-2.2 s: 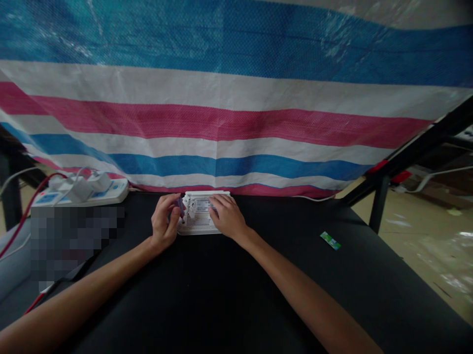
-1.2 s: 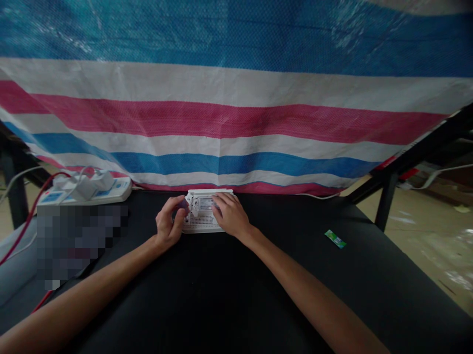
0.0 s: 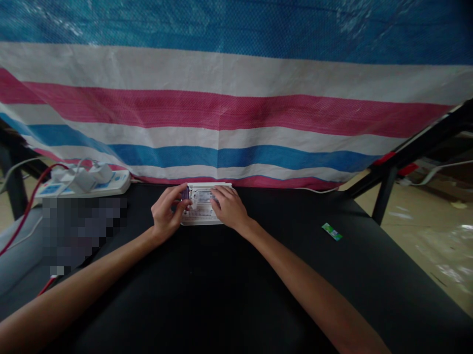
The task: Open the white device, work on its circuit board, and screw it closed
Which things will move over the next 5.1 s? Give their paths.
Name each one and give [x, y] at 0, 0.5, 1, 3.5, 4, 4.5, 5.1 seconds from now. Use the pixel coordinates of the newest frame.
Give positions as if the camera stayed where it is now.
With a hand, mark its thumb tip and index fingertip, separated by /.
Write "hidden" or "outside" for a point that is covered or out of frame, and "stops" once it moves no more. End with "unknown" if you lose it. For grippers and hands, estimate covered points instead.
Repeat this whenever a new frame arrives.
small purple-handled screwdriver: [185, 198] [181, 192] [175, 185] [169, 164] [173, 168] [179, 170] [186, 176]
left hand: [187, 200]/[185, 185] [182, 196]/[178, 180] [181, 185]/[165, 170] [177, 163]/[161, 151] [178, 168]/[168, 155] [184, 169]/[177, 155] [190, 177]/[188, 165]
right hand: [211, 199]/[209, 190] [211, 200]/[209, 190] [192, 218]/[191, 212] [242, 226]/[224, 225] [217, 197]/[210, 194] stops

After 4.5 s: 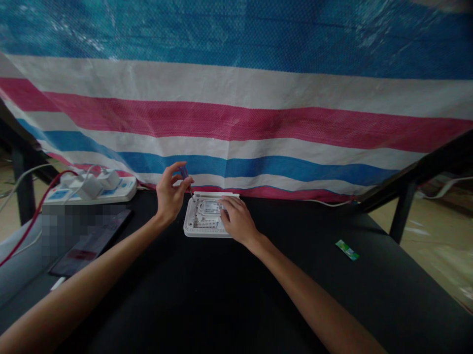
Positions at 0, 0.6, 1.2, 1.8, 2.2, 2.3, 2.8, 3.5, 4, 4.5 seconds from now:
small purple-handled screwdriver: [186, 179] [193, 184] stops
left hand: [192, 178]/[185, 164] [197, 186]/[196, 173] [194, 186]/[194, 172] [196, 184]/[194, 172] [195, 186]/[197, 172] [195, 186]/[197, 171] [196, 186]/[198, 172] [196, 186]/[197, 174] [197, 186]/[195, 173] [194, 185]/[199, 171]

